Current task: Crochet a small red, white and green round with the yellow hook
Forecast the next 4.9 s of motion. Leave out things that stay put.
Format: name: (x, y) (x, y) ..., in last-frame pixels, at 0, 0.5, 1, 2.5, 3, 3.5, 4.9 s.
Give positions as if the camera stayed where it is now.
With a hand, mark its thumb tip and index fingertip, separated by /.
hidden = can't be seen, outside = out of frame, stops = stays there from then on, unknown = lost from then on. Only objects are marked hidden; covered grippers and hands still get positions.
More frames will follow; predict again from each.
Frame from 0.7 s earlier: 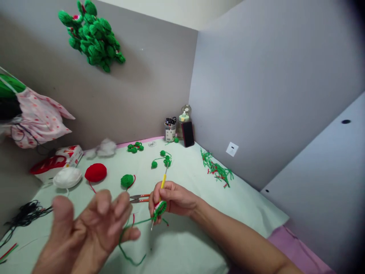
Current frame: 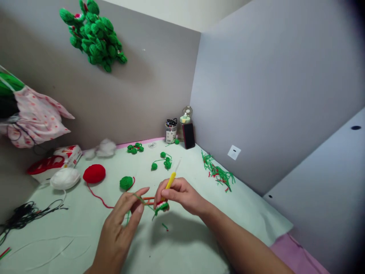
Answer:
yellow crochet hook: (170, 182) (162, 228) (164, 212) (166, 199) (166, 195) (166, 191) (158, 193)
red, white and green crochet round: (162, 207) (146, 202) (145, 211) (139, 209) (149, 206) (151, 196) (145, 208)
left hand: (144, 204)/(147, 189) (147, 201)/(143, 181) (146, 203)/(138, 181) (144, 205)/(140, 204) (152, 208)/(146, 213) (119, 192)/(112, 199) (144, 203)/(148, 200)
right hand: (161, 191)/(158, 203) (150, 214)/(139, 210) (149, 211)/(141, 212) (148, 205)/(139, 209) (151, 196)/(144, 199) (147, 196)/(151, 193) (143, 203)/(144, 199)

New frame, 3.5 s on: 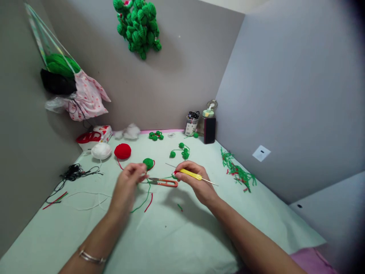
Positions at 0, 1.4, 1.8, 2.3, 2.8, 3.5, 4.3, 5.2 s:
yellow crochet hook: (190, 174) (183, 174) (181, 175) (182, 177) stops
red, white and green crochet round: (176, 175) (171, 184) (171, 187) (170, 188) (170, 186) (170, 187) (172, 194) (175, 192)
left hand: (150, 166)/(143, 171) (171, 179)/(172, 179) (173, 180)/(174, 181) (170, 184)/(165, 182) (168, 179)/(165, 173) (169, 180)/(170, 174) (168, 179)/(167, 175) (164, 172)/(158, 182)
right hand: (173, 175)/(176, 173) (170, 179)/(169, 177) (170, 180)/(168, 177) (170, 183)/(168, 180) (171, 182)/(169, 178) (170, 182)/(169, 178) (172, 190)/(170, 186) (175, 187)/(175, 184)

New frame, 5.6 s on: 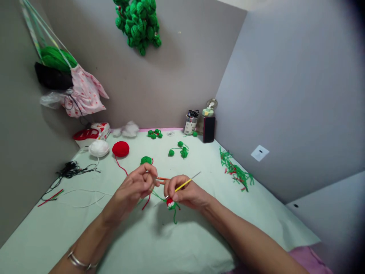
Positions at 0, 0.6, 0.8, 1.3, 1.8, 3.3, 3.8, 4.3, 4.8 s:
yellow crochet hook: (182, 186) (186, 180) (185, 169) (183, 184) (183, 184) (184, 180) (180, 174) (183, 181) (214, 193)
red, white and green crochet round: (171, 203) (177, 196) (172, 178) (164, 184) (166, 182) (165, 179) (164, 179) (165, 180) (187, 191)
left hand: (155, 178)/(155, 177) (127, 159)/(126, 162) (148, 172)/(143, 167) (161, 183)/(163, 183) (162, 182)/(161, 173) (163, 179)/(160, 176) (163, 176)/(162, 175) (166, 179)/(159, 178) (157, 173)/(151, 198)
right hand: (171, 199)/(171, 196) (175, 191)/(175, 189) (172, 173)/(172, 173) (164, 182)/(166, 183) (166, 180)/(168, 183) (165, 177)/(167, 177) (165, 177)/(166, 175) (166, 179)/(168, 176) (189, 190)/(193, 188)

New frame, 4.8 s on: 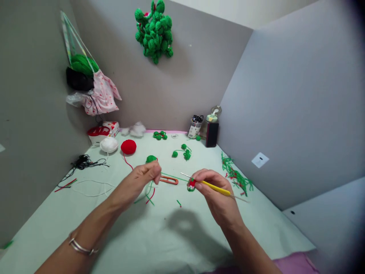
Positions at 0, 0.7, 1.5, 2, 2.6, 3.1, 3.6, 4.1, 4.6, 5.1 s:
yellow crochet hook: (214, 187) (207, 211) (204, 201) (198, 245) (209, 240) (207, 227) (202, 244) (193, 245) (212, 234) (212, 204)
red, white and green crochet round: (192, 184) (182, 196) (179, 196) (173, 192) (173, 192) (173, 195) (173, 194) (176, 200) (172, 202) (170, 200)
left hand: (166, 167)/(160, 188) (179, 197)/(185, 192) (182, 193)/(179, 176) (173, 192)/(171, 175) (170, 196)/(173, 181) (171, 196)/(178, 184) (172, 194)/(171, 181) (179, 199)/(175, 180) (177, 202)/(177, 181) (170, 201)/(179, 188)
right hand: (193, 184)/(196, 182) (187, 198)/(185, 197) (184, 194)/(179, 192) (178, 212)/(169, 207) (186, 216)/(177, 208) (186, 209)/(175, 205) (181, 212)/(170, 208) (179, 211)/(171, 212) (187, 217)/(174, 210) (192, 203)/(185, 203)

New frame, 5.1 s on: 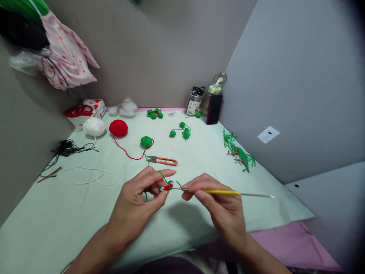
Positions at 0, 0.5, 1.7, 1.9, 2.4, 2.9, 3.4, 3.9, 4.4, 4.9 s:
yellow crochet hook: (220, 192) (215, 181) (217, 207) (216, 182) (214, 186) (216, 199) (219, 190) (213, 187) (214, 180) (214, 206)
red, white and green crochet round: (167, 187) (174, 193) (174, 191) (176, 195) (180, 195) (176, 195) (173, 193) (180, 200) stops
left hand: (167, 188)/(177, 173) (178, 192)/(178, 173) (175, 183)/(176, 169) (176, 186)/(174, 168) (179, 186)/(175, 165) (178, 184)/(179, 172) (177, 182)/(175, 165) (182, 186)/(174, 164) (182, 188)/(176, 164) (179, 183)/(177, 167)
right hand: (193, 191)/(185, 192) (199, 182)/(192, 185) (189, 191)/(179, 188) (195, 185)/(186, 187) (193, 182)/(186, 185) (189, 188)/(180, 186) (192, 185)/(185, 182) (190, 185)/(184, 186) (195, 181)/(188, 185) (189, 190)/(178, 187)

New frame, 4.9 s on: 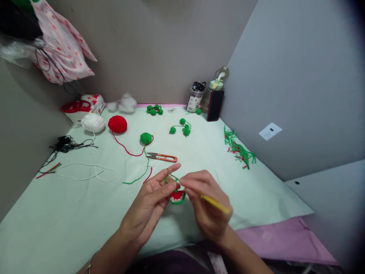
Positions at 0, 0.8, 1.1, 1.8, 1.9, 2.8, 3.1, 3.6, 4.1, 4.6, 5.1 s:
yellow crochet hook: (214, 202) (215, 179) (217, 180) (190, 133) (174, 151) (183, 143) (187, 141) (187, 139) (181, 147) (176, 152) (176, 150)
red, white and green crochet round: (177, 196) (182, 199) (183, 195) (173, 160) (167, 159) (163, 166) (166, 164) (166, 166) (164, 160) stops
left hand: (179, 179)/(177, 163) (186, 184)/(184, 167) (187, 188)/(185, 172) (173, 157)/(173, 159) (170, 157)/(171, 160) (167, 160)/(169, 162) (169, 162)/(167, 161) (169, 163)/(161, 164) (166, 155)/(160, 159) (165, 159)/(160, 157) (164, 160)/(158, 157)
right hand: (188, 186)/(178, 183) (195, 177)/(188, 179) (192, 176)/(185, 178) (182, 138)/(177, 139) (165, 156)/(169, 158) (172, 147)/(174, 157) (176, 143)/(176, 153) (178, 141)/(178, 151) (167, 156)/(172, 155) (164, 157)/(170, 162) (165, 154)/(170, 163)

